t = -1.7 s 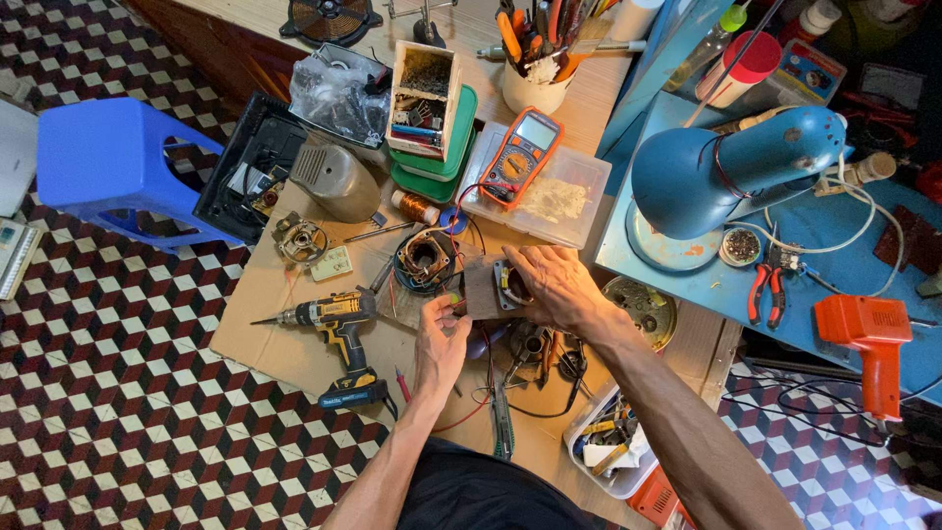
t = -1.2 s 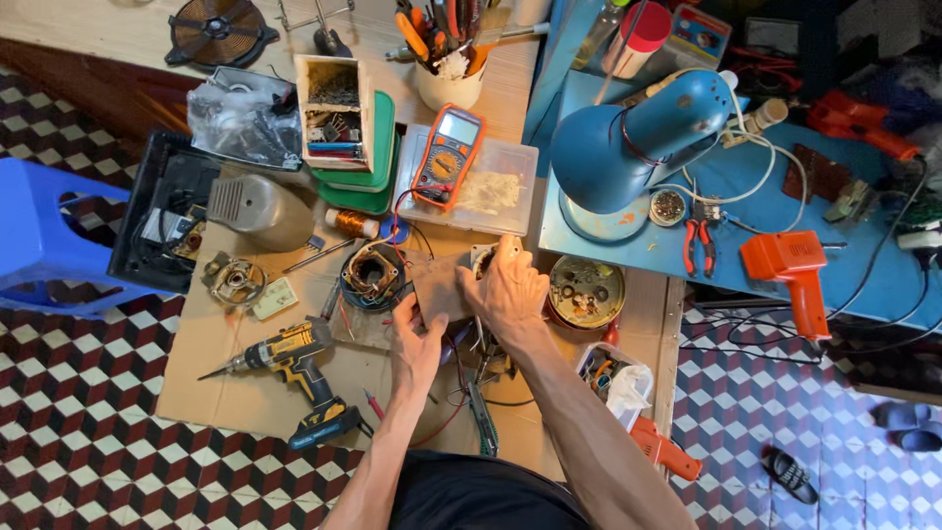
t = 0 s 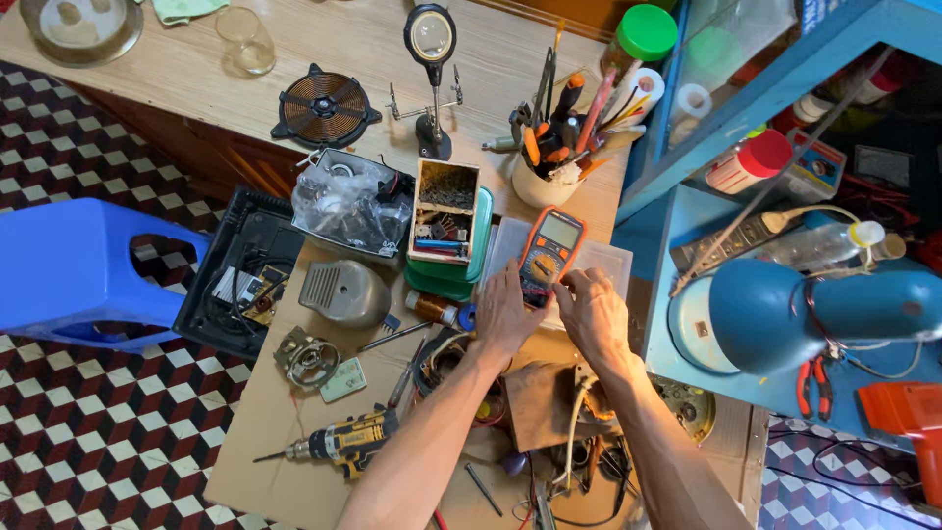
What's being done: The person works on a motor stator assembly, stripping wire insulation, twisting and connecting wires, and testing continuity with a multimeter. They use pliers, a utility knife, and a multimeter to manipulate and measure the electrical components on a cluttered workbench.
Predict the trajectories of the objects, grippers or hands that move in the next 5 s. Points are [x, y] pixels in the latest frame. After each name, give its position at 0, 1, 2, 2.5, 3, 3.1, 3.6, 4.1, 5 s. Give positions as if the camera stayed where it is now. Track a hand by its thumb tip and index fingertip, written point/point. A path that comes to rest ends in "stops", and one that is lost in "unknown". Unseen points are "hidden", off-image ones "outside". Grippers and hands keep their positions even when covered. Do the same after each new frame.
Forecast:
orange digital multimeter: [549, 253] [547, 258] [553, 263] [525, 214] stops
red multimeter probe: [439, 517] [439, 517] [439, 517] [439, 517] [439, 517] [439, 517] [439, 517] [446, 496] outside
left hand: [548, 310]/[508, 256] [546, 313]/[510, 266] [549, 320]/[512, 270] [529, 317]/[514, 284] [477, 329]/[475, 320] [459, 368]/[454, 370] outside/[491, 514] [490, 502]/[483, 491] outside
right hand: [555, 283]/[562, 281] [544, 279]/[557, 286] [543, 282]/[545, 271] [553, 260]/[561, 243] [610, 495]/[609, 487] [581, 523]/[582, 515] outside outside [583, 520]/[553, 507]

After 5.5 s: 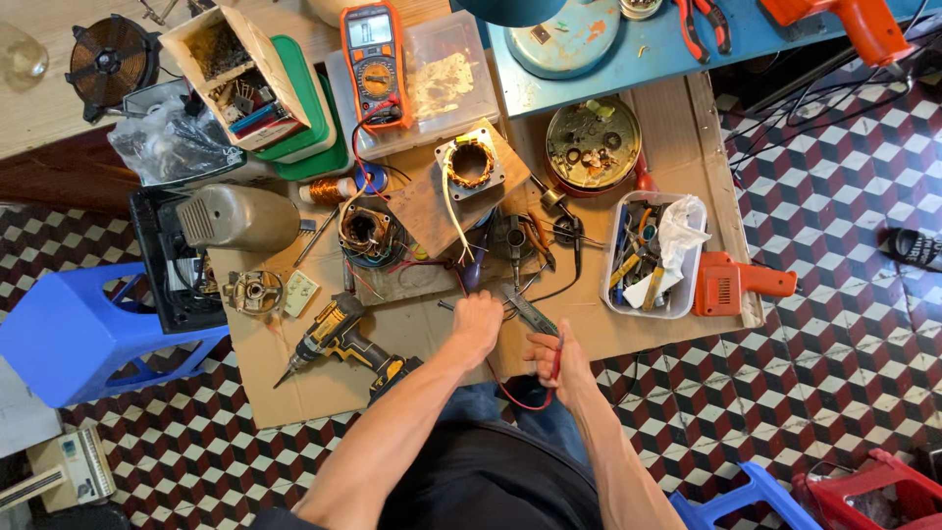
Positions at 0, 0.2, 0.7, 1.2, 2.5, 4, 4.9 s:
red multimeter probe: [556, 358] [552, 343] [552, 359] [453, 402] [483, 313] [475, 303] [476, 300]
black multimeter probe: hidden hidden [555, 319] [418, 331] [426, 332] [418, 317] [416, 306]
green utility knife: [533, 315] [565, 287] [473, 378] stops
left hand: [488, 316]/[492, 310] [505, 313]/[499, 309] [463, 394]/[467, 378] [389, 313]/[413, 296] [409, 294]/[416, 286] [427, 291]/[435, 277] [431, 289]/[436, 274]
right hand: [566, 318]/[527, 335] [573, 306]/[537, 324] [569, 298]/[546, 287] [453, 376]/[452, 362] [473, 271]/[456, 260] [470, 265]/[454, 249] [471, 263]/[454, 247]

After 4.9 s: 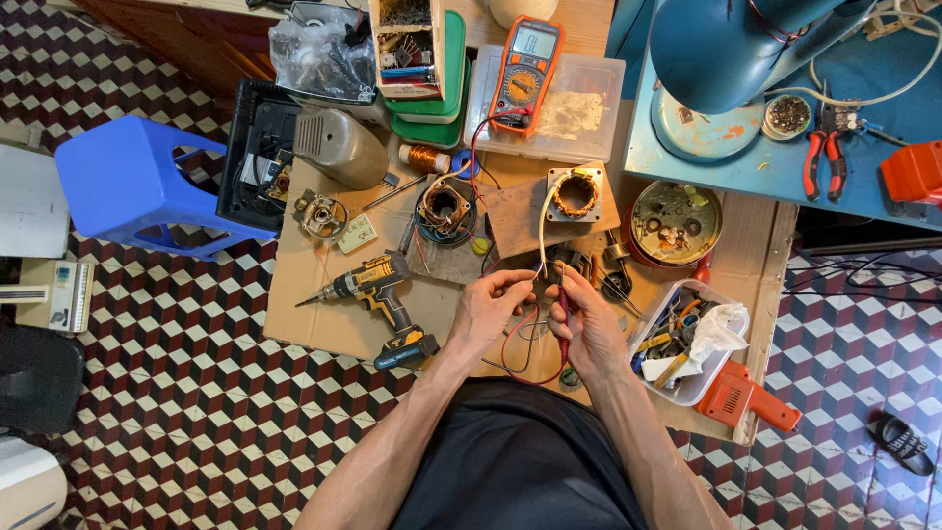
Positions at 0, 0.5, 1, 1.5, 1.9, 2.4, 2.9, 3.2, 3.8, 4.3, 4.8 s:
square motor stator with copper windings and cream lead: [574, 194] [574, 194] [574, 194] [574, 194] [574, 194] [574, 194] [574, 194] [574, 194] [579, 212] [576, 213] [570, 222]
red multimeter probe: [564, 312] [563, 311] [563, 313] [563, 312] [563, 312] [563, 314] [561, 314] [564, 326] [586, 313] [571, 295] [578, 303]
black multimeter probe: [503, 294] [502, 289] [503, 289] [494, 310] [496, 294] [494, 276] [510, 281] [524, 283] [525, 265] [517, 262] [516, 264]
left hand: [526, 285]/[532, 276] [527, 285]/[533, 277] [526, 285]/[532, 277] [523, 272]/[535, 283] [527, 271]/[526, 281] [518, 270]/[524, 277] [526, 288]/[528, 269] [544, 285]/[550, 268] [557, 263]/[558, 270] [547, 254]/[543, 276] [545, 257]/[555, 269]
right hand: [572, 279]/[558, 260] [572, 278]/[558, 261] [572, 277]/[557, 261] [573, 279]/[559, 262] [572, 281]/[561, 264] [570, 281]/[558, 265] [571, 281]/[555, 265] [579, 295]/[563, 282] [572, 288]/[580, 282] [556, 270]/[565, 268] [563, 274]/[565, 276]

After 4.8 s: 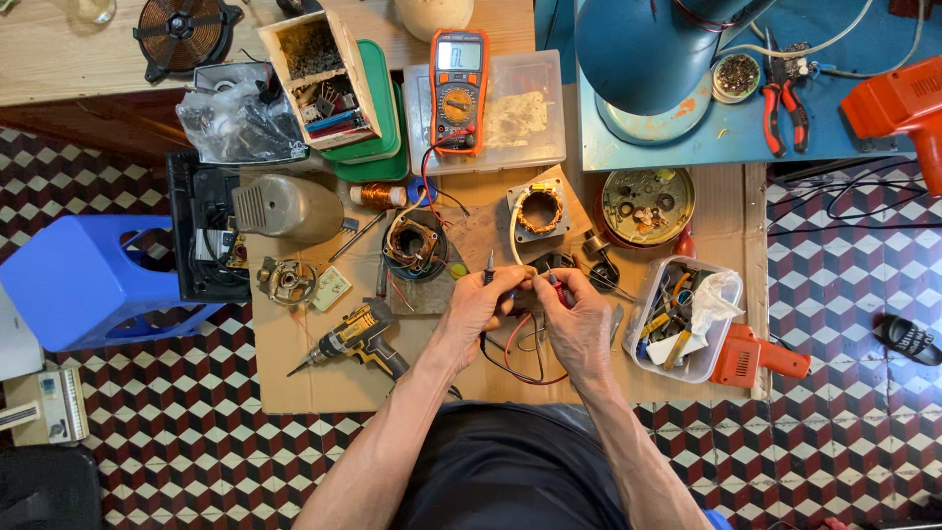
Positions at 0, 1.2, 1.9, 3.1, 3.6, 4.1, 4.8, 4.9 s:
red multimeter probe: [562, 294] [557, 364] stops
black multimeter probe: [489, 275] [513, 295] [475, 355] stops
yellow-handled wire stripper pliers: hidden [663, 332] [655, 336] [573, 308] [566, 309] stops
left hand: [516, 270]/[530, 276] [546, 293]/[542, 284] [542, 290]/[542, 278] [531, 285]/[533, 278] [530, 289]/[533, 283] [531, 290]/[532, 284] [535, 282]/[531, 279] [534, 280]/[532, 276]
right hand: [540, 280]/[542, 280] [680, 346]/[703, 341] [667, 331]/[671, 337] [568, 328]/[591, 290] [557, 328]/[581, 291] [560, 330]/[581, 298] [571, 322]/[572, 304] [564, 316]/[567, 301]

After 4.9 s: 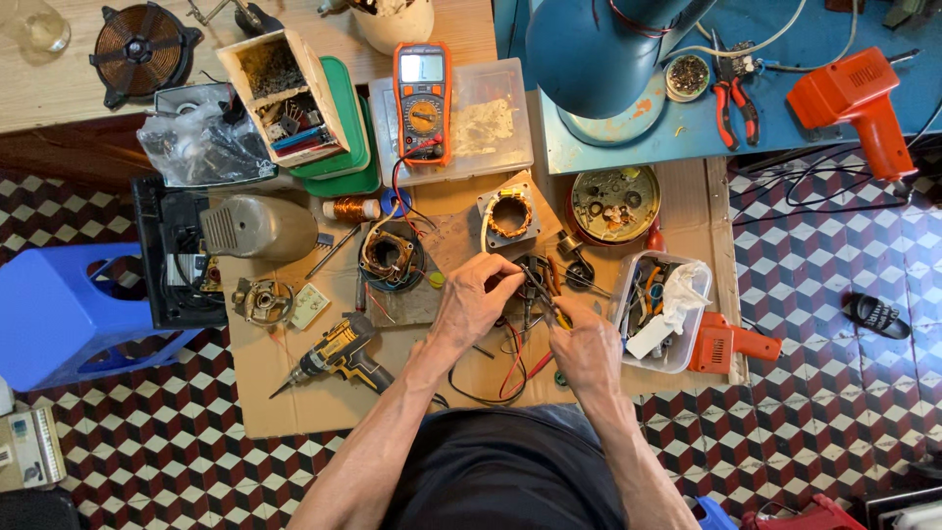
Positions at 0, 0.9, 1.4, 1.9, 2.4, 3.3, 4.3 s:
red multimeter probe: [540, 364] [540, 364] [546, 377] [562, 368] [582, 362] [563, 327] [538, 338]
black multimeter probe: [466, 356] [466, 356] [466, 356] [460, 358] [431, 338] [503, 307] [460, 316]
yellow-handled wire stripper pliers: [549, 302] [643, 316] [665, 319] stops
left hand: [518, 278]/[516, 275] [516, 280]/[512, 282] [421, 311]/[445, 307] [466, 369]/[448, 357] [435, 343]/[440, 313] [510, 301]/[505, 287] [475, 294]/[476, 286]
right hand: [550, 312]/[552, 297] [613, 337]/[637, 322] [554, 356]/[551, 357] [553, 362]/[569, 365] [577, 357]/[577, 327] [568, 302]/[551, 288] [533, 308]/[516, 293]

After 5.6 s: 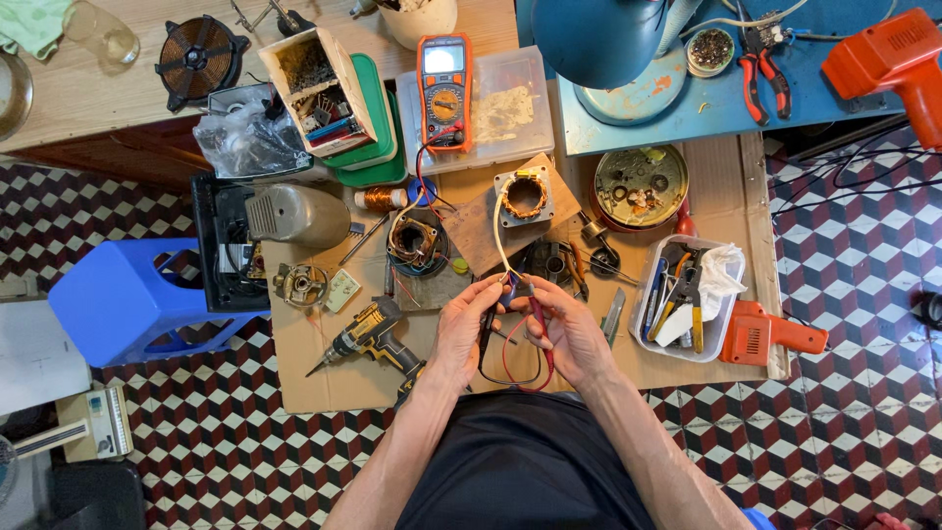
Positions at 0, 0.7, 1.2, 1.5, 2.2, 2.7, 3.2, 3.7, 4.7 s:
red multimeter probe: [540, 319] [542, 319] [552, 313] [556, 300] [560, 298] [563, 296] [566, 296] [563, 305] [560, 308]
black multimeter probe: [487, 324] [489, 323] [489, 313] [499, 297] [494, 292] [494, 291] [495, 288] [494, 298] [493, 302]
right hand: [544, 289]/[526, 274] [546, 289]/[529, 273] [550, 279]/[536, 260] [555, 275]/[544, 258] [560, 276]/[554, 259] [563, 274]/[560, 257] [565, 271]/[559, 254] [563, 278]/[554, 260] [556, 285]/[545, 266]

